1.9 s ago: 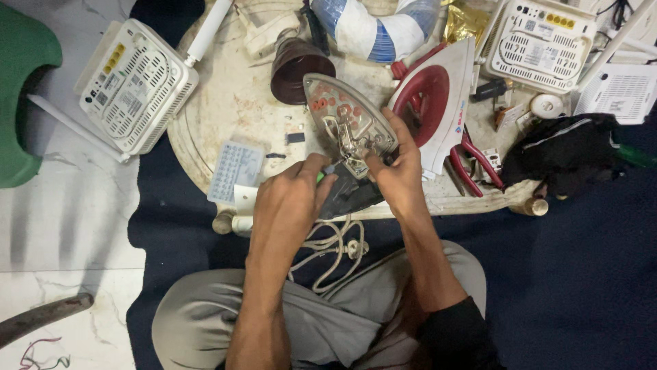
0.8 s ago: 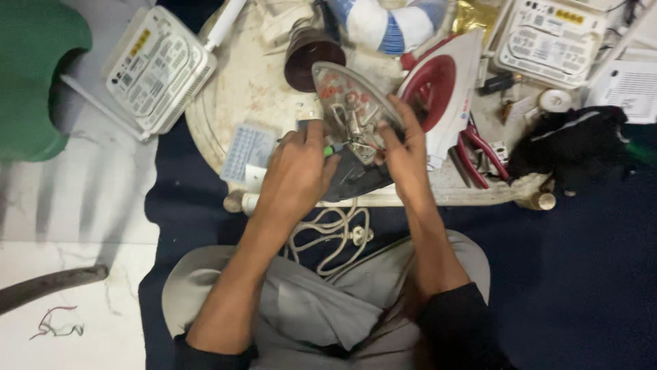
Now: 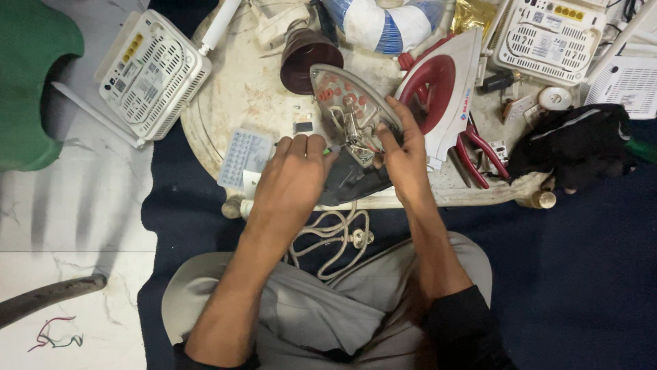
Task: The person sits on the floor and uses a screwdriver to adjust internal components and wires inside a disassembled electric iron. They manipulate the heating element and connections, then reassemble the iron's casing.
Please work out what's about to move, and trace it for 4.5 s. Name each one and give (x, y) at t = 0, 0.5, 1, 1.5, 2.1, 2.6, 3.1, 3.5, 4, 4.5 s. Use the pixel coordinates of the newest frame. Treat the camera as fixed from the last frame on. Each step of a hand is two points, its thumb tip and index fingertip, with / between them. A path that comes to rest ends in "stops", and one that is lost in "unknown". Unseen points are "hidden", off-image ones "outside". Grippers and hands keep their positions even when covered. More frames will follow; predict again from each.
green-handled screwdriver: (331, 150) (332, 151) (334, 149) (339, 147) (339, 145) (340, 143) (329, 140) (338, 137) (340, 139) (331, 143)
left hand: (333, 158)/(319, 149) (341, 157)/(321, 139) (342, 158)/(326, 137) (334, 155)/(336, 139) (327, 160)/(336, 143) (327, 155)/(335, 136) (331, 149)/(322, 135) (332, 154)/(332, 136) (321, 163)/(328, 143) (331, 153)/(329, 145)

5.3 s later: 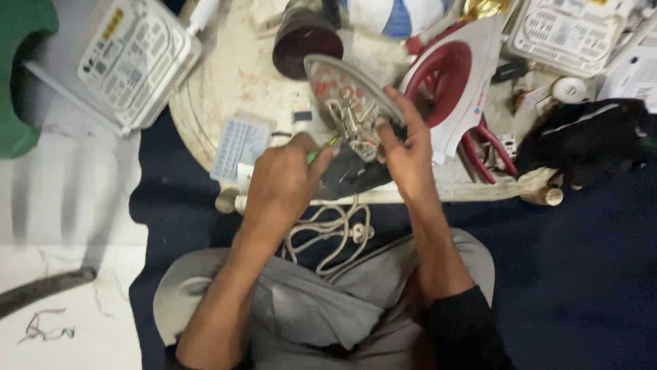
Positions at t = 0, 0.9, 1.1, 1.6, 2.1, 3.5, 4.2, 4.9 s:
metal iron soleplate with wiring: (351, 104) (350, 103) (348, 102) (351, 100) (348, 100) (351, 97) (353, 98) (360, 81)
green-handled screwdriver: (320, 151) (322, 153) (318, 156) (326, 151) (322, 152) (337, 140) (328, 151) (313, 118)
left hand: (332, 152)/(312, 160) (325, 158)/(319, 176) (323, 157)/(308, 164) (333, 154)/(317, 151) (331, 156)/(318, 149) (335, 156)/(324, 149) (333, 159)/(312, 158) (325, 128)/(313, 124)
right hand: (377, 124)/(385, 91) (373, 125)/(383, 92) (374, 122)/(383, 89) (375, 123)/(384, 92) (372, 123)/(382, 89) (372, 123)/(384, 88) (393, 111)/(386, 95) (419, 111)/(406, 94)

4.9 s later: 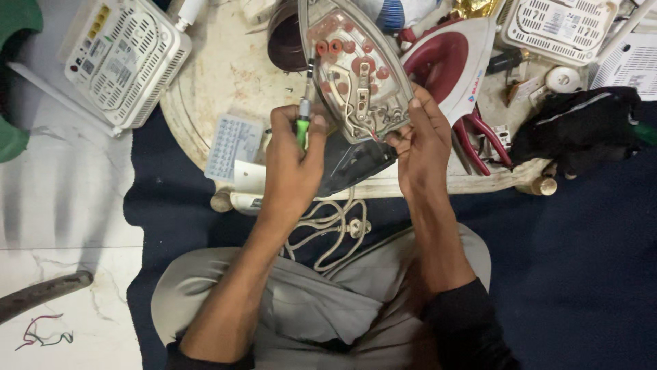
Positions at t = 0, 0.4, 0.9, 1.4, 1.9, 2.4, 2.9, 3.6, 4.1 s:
metal iron soleplate with wiring: (354, 70) (348, 65) (351, 70) (358, 76) (396, 70) (397, 70) (398, 71) (388, 72) (377, 69)
green-handled screwdriver: (305, 110) (314, 110) (312, 108) (311, 107) (322, 124) (344, 161) (349, 170) (318, 126) (333, 122)
left hand: (317, 120)/(305, 116) (327, 119)/(317, 114) (328, 123)/(321, 116) (322, 121)/(319, 114) (332, 136)/(330, 130) (347, 173)/(348, 173) (349, 184)/(355, 183) (330, 137)/(327, 131) (345, 130)/(343, 124)
right hand: (415, 100)/(402, 83) (412, 104)/(399, 83) (404, 97)/(387, 86) (396, 102)/(382, 98) (431, 95)/(415, 96) (429, 95)/(412, 93) (432, 97)/(414, 93) (427, 102)/(412, 99) (420, 105)/(407, 106)

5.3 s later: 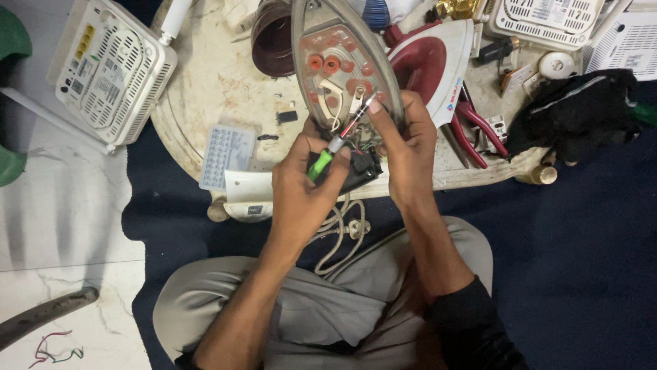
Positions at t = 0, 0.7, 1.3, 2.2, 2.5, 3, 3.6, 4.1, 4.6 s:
left hand: (346, 149)/(329, 155) (344, 152)/(326, 161) (346, 157)/(330, 142) (345, 157)/(327, 168) (345, 158)/(326, 167) (343, 156)/(327, 164) (343, 159)/(327, 161) (343, 163)/(331, 155) (342, 164)/(331, 151)
right hand: (375, 105)/(377, 107) (383, 102)/(376, 107) (388, 101)/(379, 104) (388, 103)/(377, 105) (380, 106)/(377, 108) stops

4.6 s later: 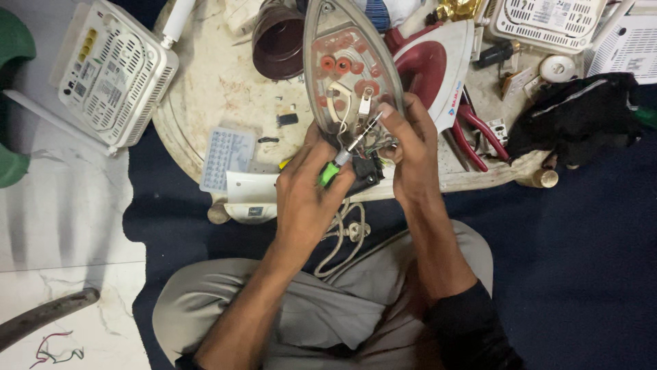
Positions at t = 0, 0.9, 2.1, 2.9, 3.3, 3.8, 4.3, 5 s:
green-handled screwdriver: (343, 156) (312, 136) (318, 135) (324, 140) (319, 137) (325, 140) (320, 140) (315, 138)
left hand: (346, 166)/(335, 153) (324, 138)/(312, 157) (330, 140)/(330, 139) (336, 142)/(333, 132) (330, 141)/(325, 130) (336, 143)/(331, 140) (332, 141)/(326, 152) (325, 141)/(319, 159)
right hand: (385, 109)/(383, 102) (378, 108)/(380, 90) (376, 123)/(388, 94) (375, 121)/(389, 94) (373, 121)/(388, 96) (374, 119)/(388, 93) (379, 113)/(386, 89) (368, 122)/(389, 87)

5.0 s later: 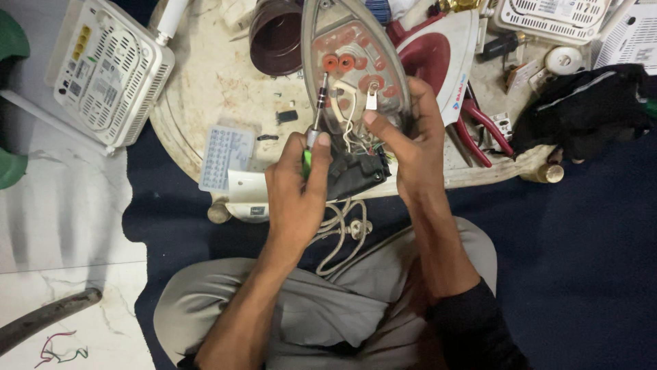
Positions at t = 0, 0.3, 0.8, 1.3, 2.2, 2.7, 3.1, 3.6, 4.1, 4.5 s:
left hand: (323, 139)/(317, 158) (317, 137)/(318, 154) (316, 138)/(319, 162) (321, 139)/(318, 162) (322, 142)/(321, 167) (322, 141)/(323, 161) (318, 137)/(318, 158) (324, 142)/(322, 164) (324, 145)/(325, 163) (325, 142)/(329, 138)

